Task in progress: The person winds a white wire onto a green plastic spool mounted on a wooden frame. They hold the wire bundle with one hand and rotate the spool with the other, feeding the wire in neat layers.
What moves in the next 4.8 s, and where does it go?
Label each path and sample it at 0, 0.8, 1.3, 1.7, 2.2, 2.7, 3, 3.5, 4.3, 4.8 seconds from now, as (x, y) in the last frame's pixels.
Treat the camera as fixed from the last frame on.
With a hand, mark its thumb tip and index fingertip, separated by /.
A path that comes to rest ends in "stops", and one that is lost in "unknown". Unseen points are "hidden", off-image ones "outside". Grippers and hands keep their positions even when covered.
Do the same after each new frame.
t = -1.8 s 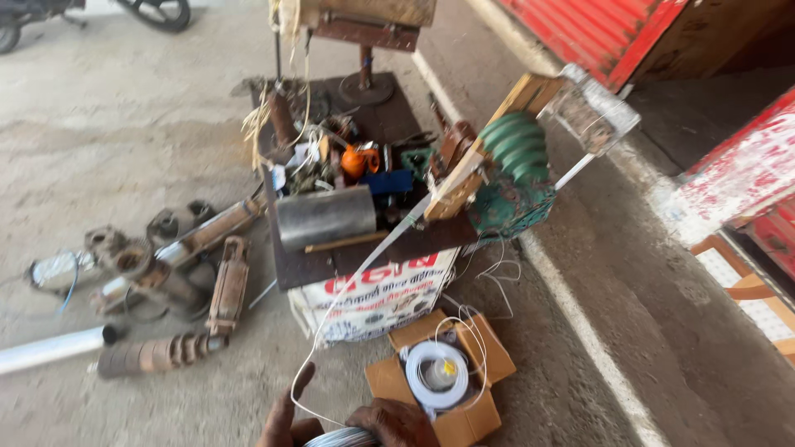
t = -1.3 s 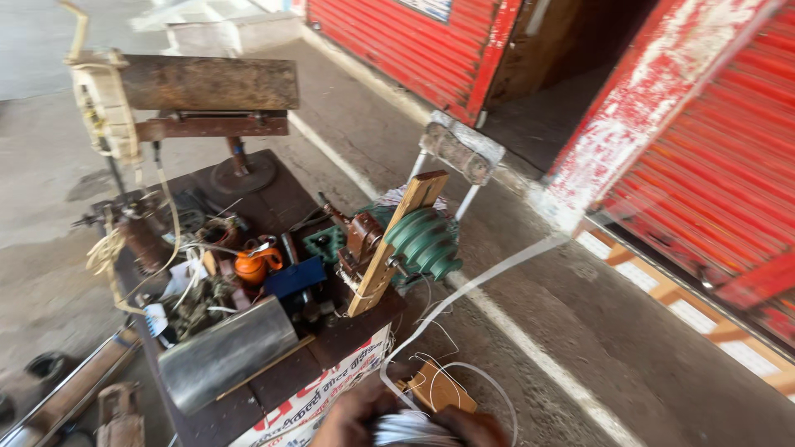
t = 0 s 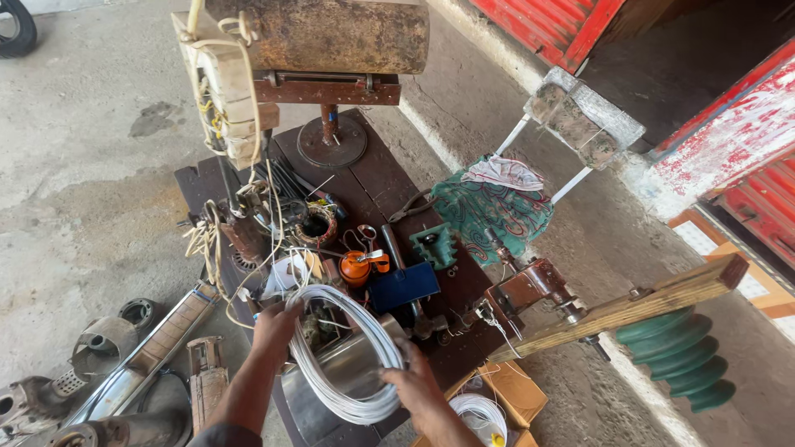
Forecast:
coil of white wire: (345, 354) (333, 335) stops
small dark green stepped spool: (434, 246) (434, 246) (440, 253) (449, 242) (493, 380) outside outside (523, 412) (522, 424) (528, 431)
left hand: (299, 300)/(297, 303) (438, 290)/(430, 270) (429, 254)/(421, 233) (438, 241)/(432, 229) (463, 373)/(474, 332) (545, 442)/(540, 402) outside/(530, 413) (458, 375)/(461, 364) (451, 238)/(449, 232) (454, 290)/(459, 283)
right hand: (381, 374)/(393, 340) (504, 426)/(515, 401) unknown

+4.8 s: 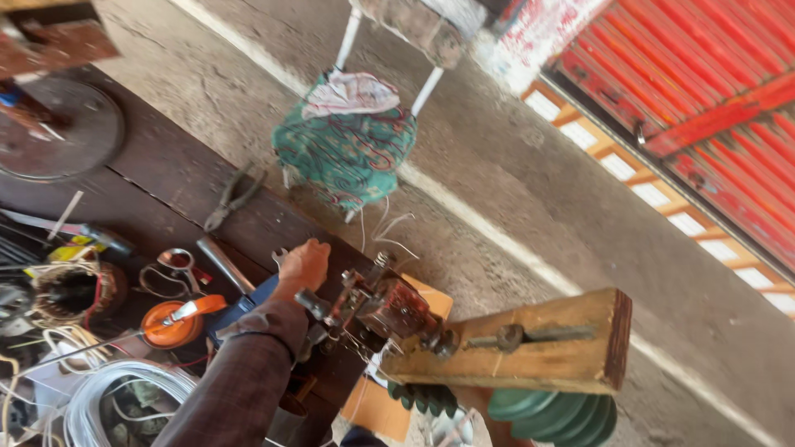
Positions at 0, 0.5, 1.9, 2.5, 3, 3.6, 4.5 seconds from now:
left hand: (319, 265)/(323, 254) (324, 262)/(313, 261) (382, 355)/(378, 353) (374, 343)/(386, 347) (379, 341)/(386, 343) (385, 346)/(388, 347) (377, 357)/(383, 350)
right hand: (435, 361)/(441, 339) (425, 365)/(425, 347) (420, 364)/(419, 350) stops

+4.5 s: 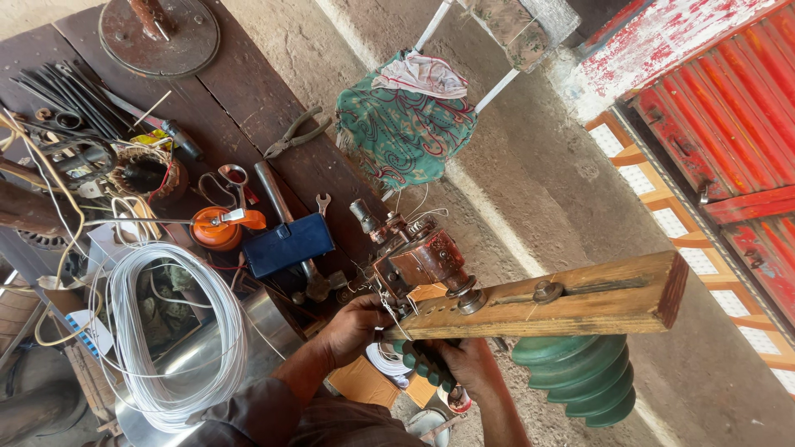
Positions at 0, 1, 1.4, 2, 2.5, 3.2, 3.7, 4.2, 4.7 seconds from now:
small dark green stepped spool: (426, 364) (427, 364) (426, 363) (423, 362) (420, 363) (422, 367) (404, 363) stops
left hand: (390, 316)/(397, 311) (401, 309)/(402, 301) (400, 312)/(399, 303) (389, 311)/(391, 298) (378, 312)/(381, 297) (368, 311)/(375, 295) (365, 311)/(373, 296) (373, 311)/(381, 304) (386, 311)/(388, 313)
right hand: (426, 338)/(428, 329) (428, 336)/(428, 333) (428, 337)/(426, 335) (428, 337)/(432, 321) (440, 328)/(451, 302) (500, 354)/(490, 334) (450, 338)/(455, 321) (440, 329)/(421, 318) (410, 340)/(436, 314)

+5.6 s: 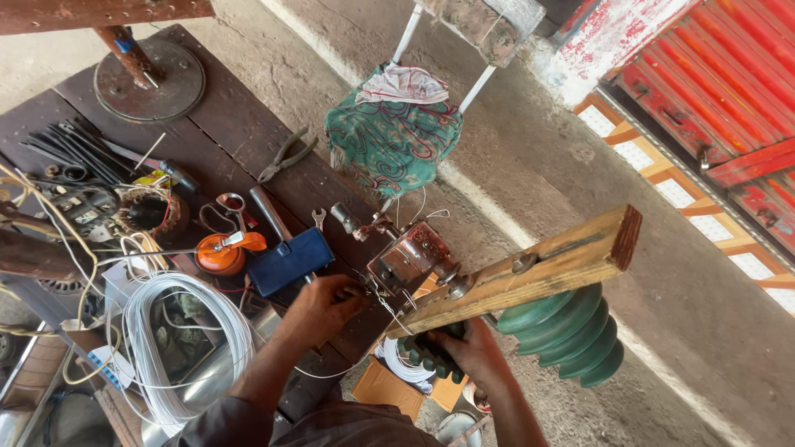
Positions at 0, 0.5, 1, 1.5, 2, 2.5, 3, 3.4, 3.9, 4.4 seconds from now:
small dark green stepped spool: (432, 354) (430, 357) (431, 363) (430, 367) (429, 356) (424, 362) (424, 373) (427, 372) (429, 358) (434, 354)
small metal wrench: (319, 220) (319, 220) (319, 220) (319, 220) (319, 220) (319, 220) (319, 220) (337, 228) (348, 292) (374, 331)
blue phone case: (289, 261) (289, 261) (289, 261) (289, 261) (289, 261) (289, 261) (278, 254) stops
left hand: (364, 301)/(364, 293) (398, 314)/(397, 318) (402, 314)/(400, 319) (402, 316)/(401, 320) (404, 309)/(399, 316) (391, 321)/(392, 318) (333, 251)/(318, 236) (353, 257)/(324, 237) (339, 306)/(337, 304) (371, 343)/(369, 327)
right hand: (432, 335)/(441, 317) (427, 337)/(428, 327) (428, 342)/(431, 328) (429, 344)/(431, 326) (430, 339)/(429, 332) (427, 343)/(433, 321) (436, 352)/(438, 348) (438, 350)/(439, 343) (430, 339)/(433, 324) (434, 336)/(436, 321)

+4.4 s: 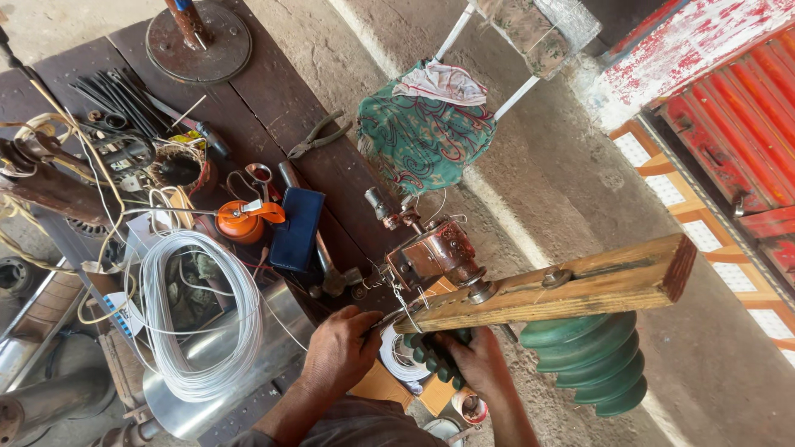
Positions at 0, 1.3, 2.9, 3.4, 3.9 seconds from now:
small metal wrench: (385, 322) (358, 300) hidden (388, 314) (374, 312)
left hand: (377, 333)/(377, 317) (366, 316)/(365, 307) (373, 325)/(379, 313) (359, 334)/(364, 322) (364, 321)/(368, 307)
right hand: (440, 337)/(444, 323) (438, 340)/(441, 329) (414, 291)/(421, 274) (434, 341)/(434, 327) (415, 331)/(424, 322)

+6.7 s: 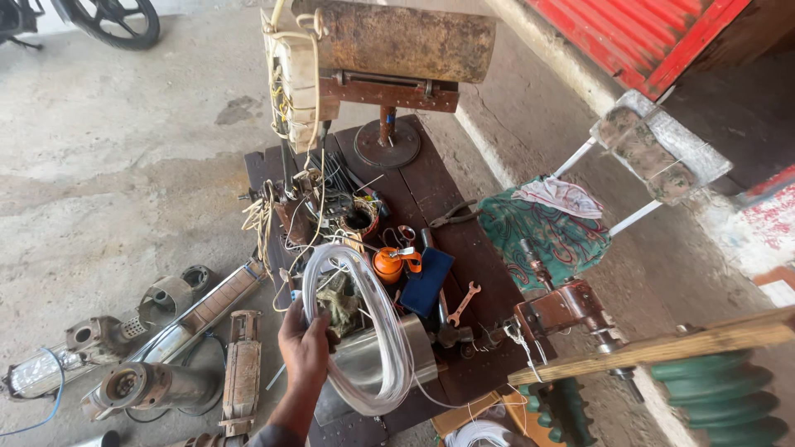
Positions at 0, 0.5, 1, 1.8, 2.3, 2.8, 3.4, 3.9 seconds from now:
coil of white wire: (355, 329) (408, 397) outside outside outside (711, 296) (739, 295) (731, 278)
left hand: (325, 314)/(315, 294) (365, 393)/(360, 364) outside/(528, 433) outside outside outside/(792, 270) outside outside
right hand: (484, 439)/(492, 418) (485, 444)/(509, 370) outside outside outside (741, 291)/(793, 262) outside outside

